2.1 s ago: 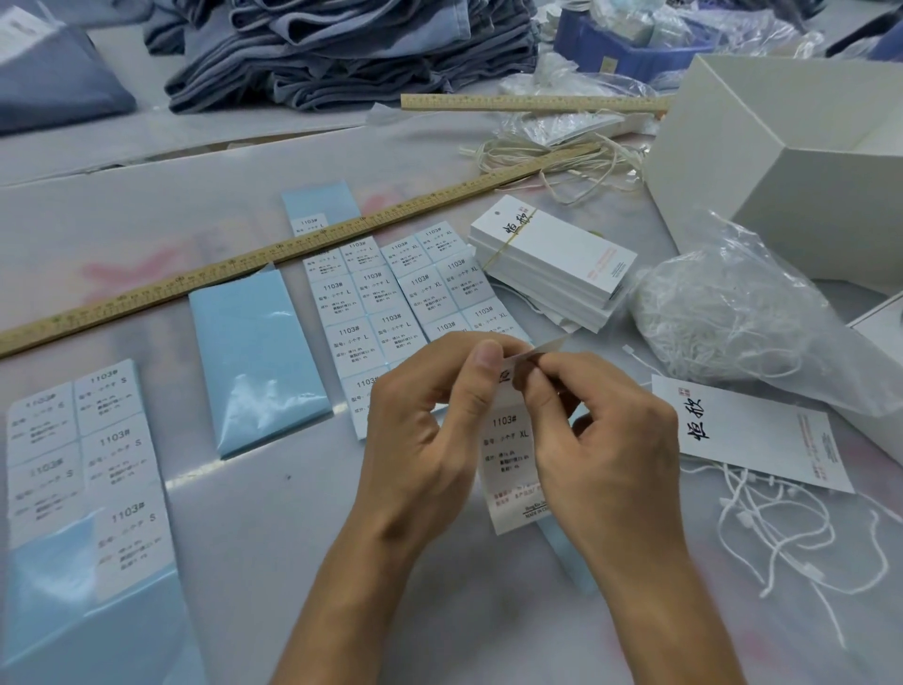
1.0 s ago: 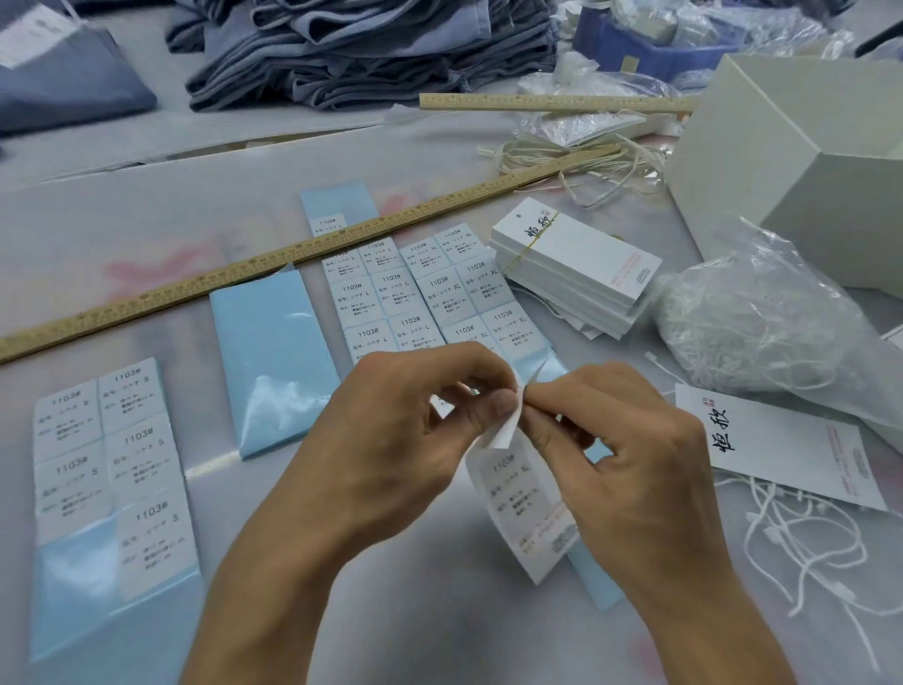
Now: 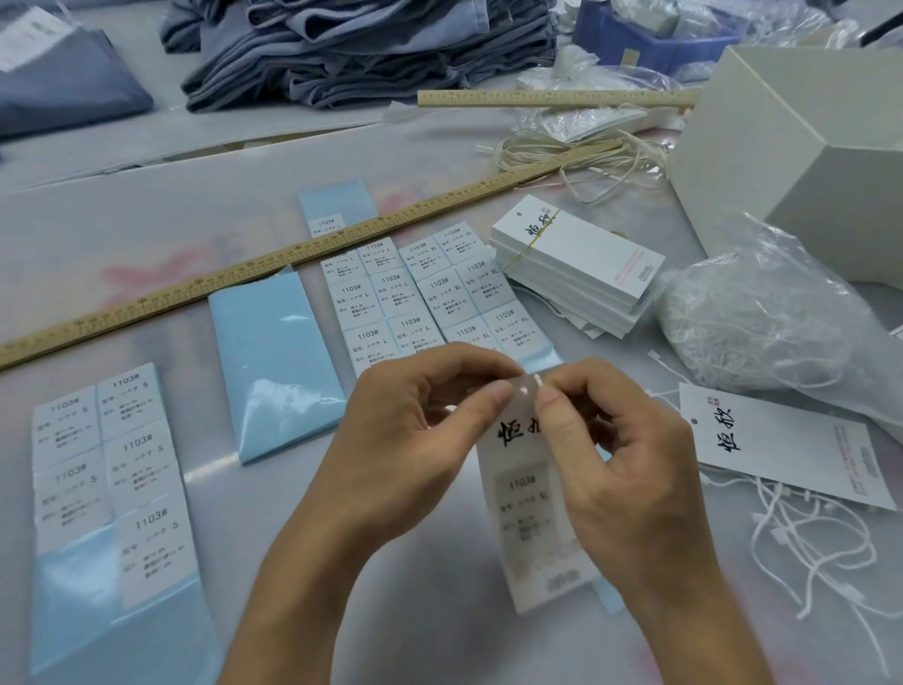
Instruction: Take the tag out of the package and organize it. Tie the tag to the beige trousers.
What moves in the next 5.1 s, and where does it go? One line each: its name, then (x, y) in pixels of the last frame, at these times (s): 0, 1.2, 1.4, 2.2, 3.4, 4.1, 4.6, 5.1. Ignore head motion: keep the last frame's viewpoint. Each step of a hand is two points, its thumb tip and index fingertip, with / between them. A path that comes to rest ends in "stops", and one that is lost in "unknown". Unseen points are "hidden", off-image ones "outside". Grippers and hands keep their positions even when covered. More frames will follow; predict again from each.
white hang tag with string: (531, 491) (514, 458) (560, 472) hidden outside outside outside outside
left hand: (510, 388)/(525, 380) (473, 354)/(478, 364) (483, 317)/(484, 309) unknown
right hand: (541, 391)/(531, 420) (521, 373)/(527, 352) (616, 326)/(643, 257) unknown

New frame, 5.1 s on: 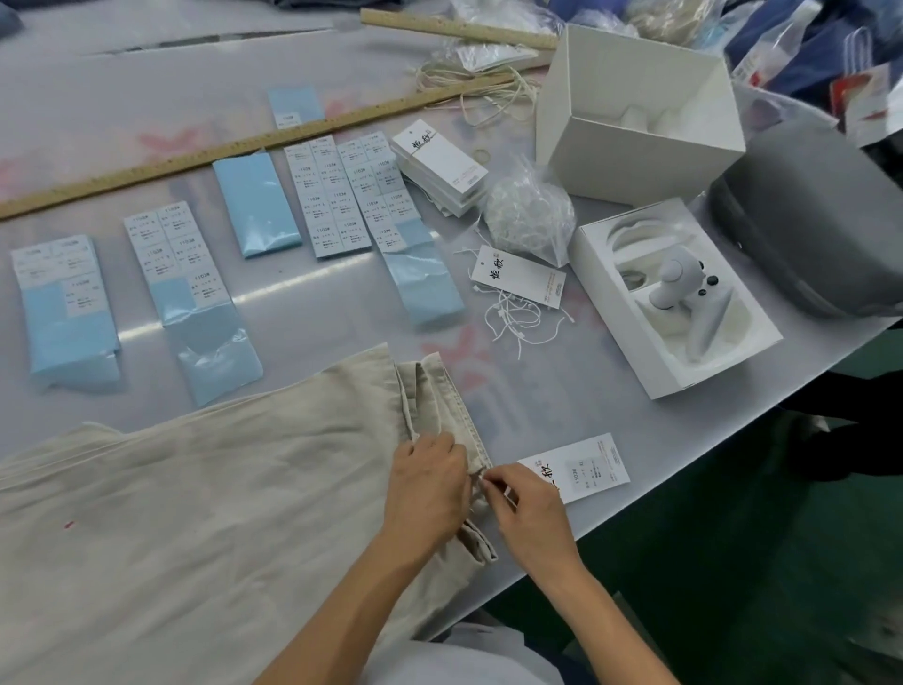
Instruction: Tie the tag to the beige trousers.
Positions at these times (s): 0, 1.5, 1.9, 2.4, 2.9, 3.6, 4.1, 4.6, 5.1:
white hang tag with string: (573, 470) (592, 503) (558, 491) (546, 494) (503, 491) (493, 484) (529, 477) (531, 477) (514, 504)
greyish beige trousers: (226, 530) (245, 532) (245, 527) (250, 527) (237, 527) stops
left hand: (469, 476)/(461, 476) (434, 424)/(430, 429) (428, 423)/(428, 432) (446, 415)/(443, 420) (485, 456)/(492, 448) (484, 462)/(480, 445) (484, 463)/(480, 455) (483, 469)/(469, 458) (460, 427)/(462, 439)
right hand: (482, 484)/(477, 482) (511, 470)/(498, 460) (535, 469)/(532, 455) (515, 475)/(513, 475) (499, 459)/(501, 447) (493, 462)/(492, 450) (488, 465)/(486, 454) (481, 472)/(474, 463) (487, 473)/(485, 432)

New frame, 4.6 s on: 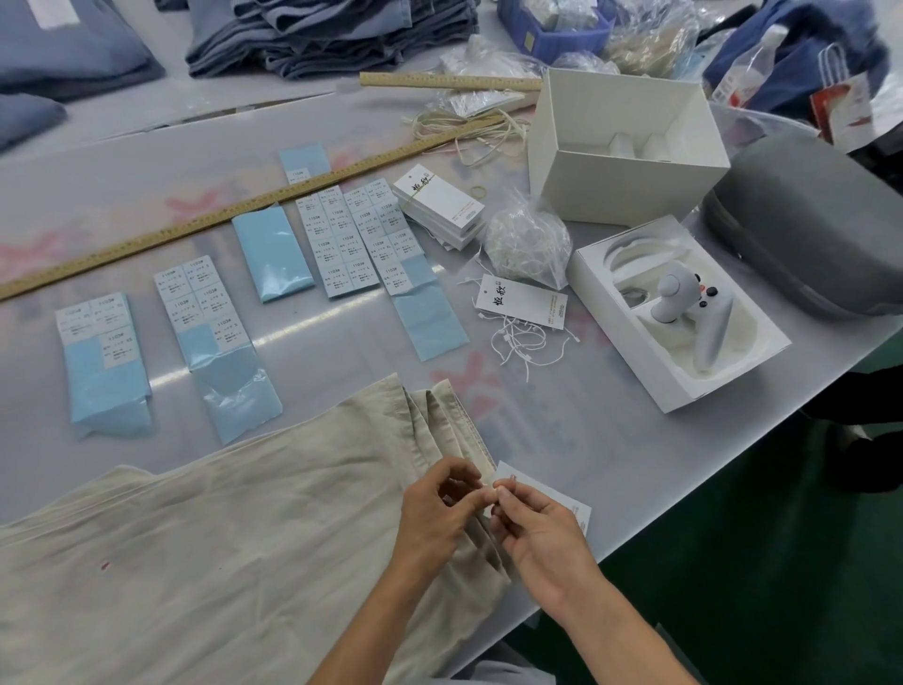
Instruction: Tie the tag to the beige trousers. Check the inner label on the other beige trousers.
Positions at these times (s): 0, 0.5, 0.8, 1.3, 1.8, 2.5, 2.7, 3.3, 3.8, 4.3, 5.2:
white hang tag with string: (545, 497) (532, 526) (544, 526) (535, 505) (458, 530) hidden hidden hidden hidden hidden hidden
greyish beige trousers: (261, 554) (261, 554) (261, 554) (257, 577) (268, 597) (50, 575) stops
cream beige trousers: hidden hidden hidden hidden outside outside outside outside outside outside (314, 559)
left hand: (497, 492)/(482, 481) (472, 451)/(475, 463) (463, 500)/(457, 473) (441, 481)/(429, 469) (379, 487)/(375, 490) (45, 489)/(44, 476) outside outside outside unknown
right hand: (495, 495)/(487, 486) (502, 497)/(497, 455) (540, 471)/(536, 473) (528, 460)/(521, 460) (487, 498)/(486, 492) (207, 526)/(173, 519) outside outside outside outside (360, 607)/(396, 607)

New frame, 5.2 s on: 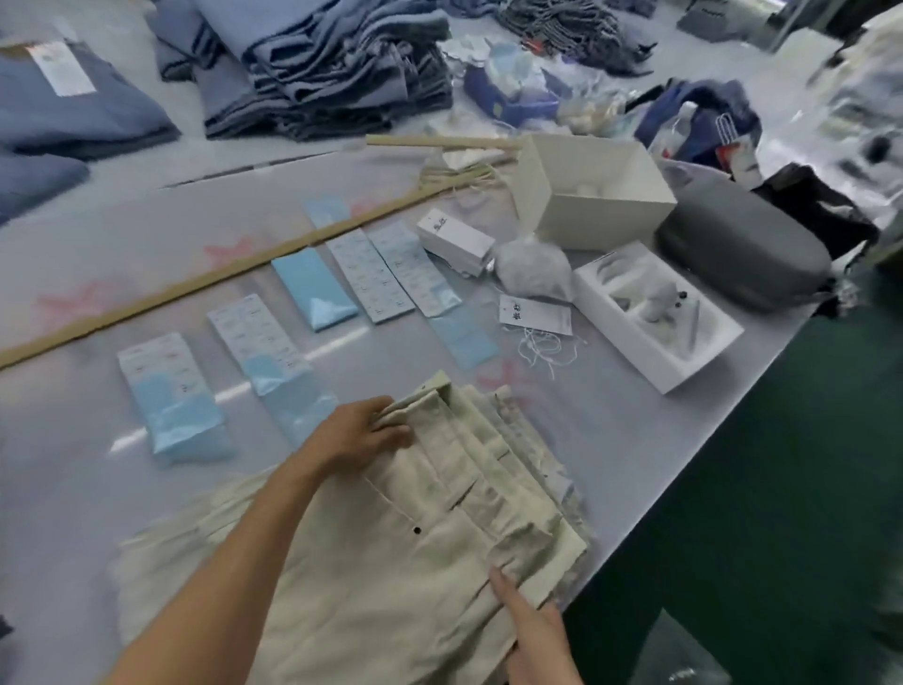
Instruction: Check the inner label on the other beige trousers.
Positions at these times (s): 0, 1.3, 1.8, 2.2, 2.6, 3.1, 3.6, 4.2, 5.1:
cream beige trousers: (395, 558) (397, 564) (391, 565) (389, 577) (403, 577) (403, 561) (391, 566) (388, 568) (385, 561)
left hand: (409, 433)/(391, 430) (485, 492)/(467, 475) (500, 485)/(489, 486) (483, 470)/(478, 478) (476, 473)/(473, 480) (473, 479)/(471, 475) (403, 481)/(395, 461) (367, 468)/(353, 461) (460, 487)/(445, 455)
right hand: (471, 574)/(491, 577) (518, 552)/(512, 538) (522, 527)/(552, 475) (501, 564)/(495, 544) (468, 630)/(461, 642) (469, 569)/(477, 588) (433, 595)/(402, 561) (495, 560)/(485, 531) (498, 536)/(491, 498)

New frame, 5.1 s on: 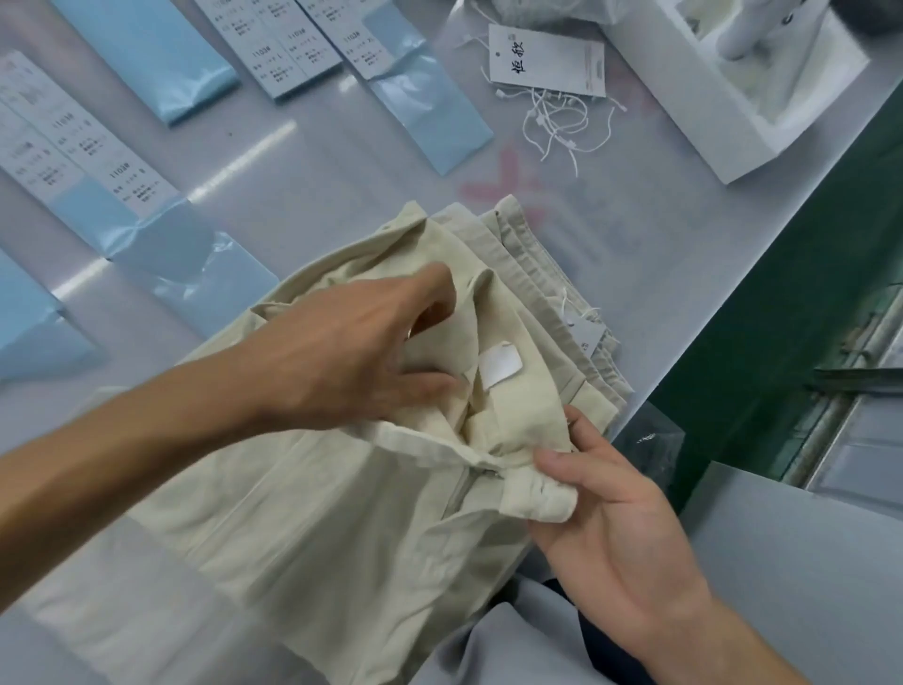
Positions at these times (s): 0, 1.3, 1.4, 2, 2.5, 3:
left hand: (462, 385)/(433, 340) (429, 387)/(412, 403) (433, 396)/(414, 401) (448, 395)/(426, 411) (442, 385)/(423, 412) (420, 415)/(414, 432)
right hand: (535, 463)/(513, 393) (506, 383)/(485, 370) (502, 383)/(480, 368) (466, 392)/(467, 370) (494, 383)/(482, 367) (496, 389)/(481, 368)

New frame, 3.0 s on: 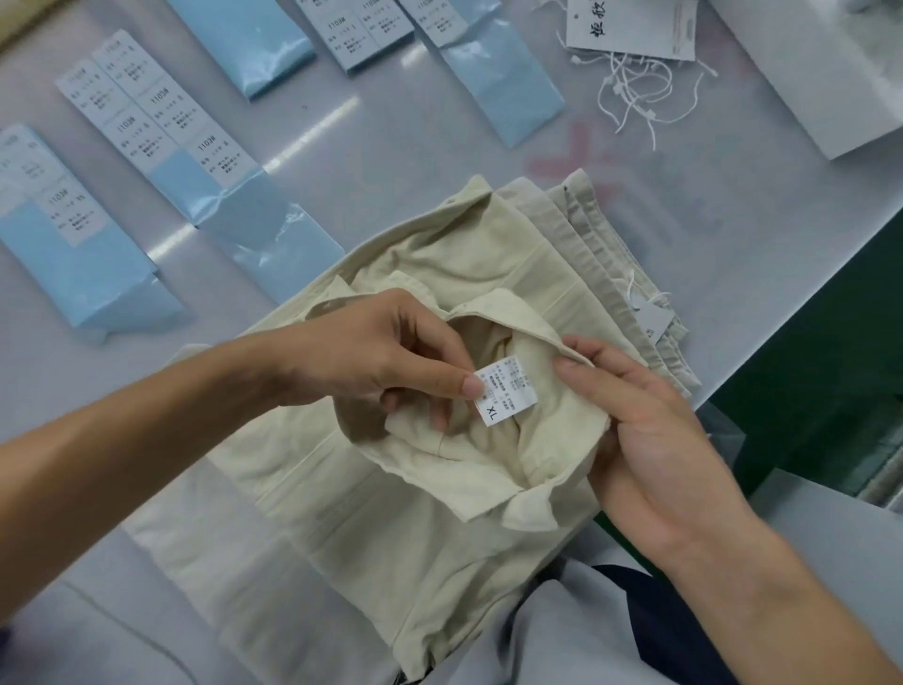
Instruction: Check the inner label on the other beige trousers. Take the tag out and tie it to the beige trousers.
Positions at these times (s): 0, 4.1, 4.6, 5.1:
cream beige trousers: (423, 431) (407, 344) stops
blue sheet of size stickers: (473, 35) (473, 35) (473, 35) (445, 27)
white size sticker: hidden (429, 7) (429, 7) outside
left hand: (480, 387)/(474, 403) (300, 303)/(286, 274) (457, 76)/(451, 54) (445, 21)/(449, 15)
right hand: (559, 367)/(543, 345) (418, 202)/(404, 252) (474, 59)/(457, 17) (471, 21)/outside

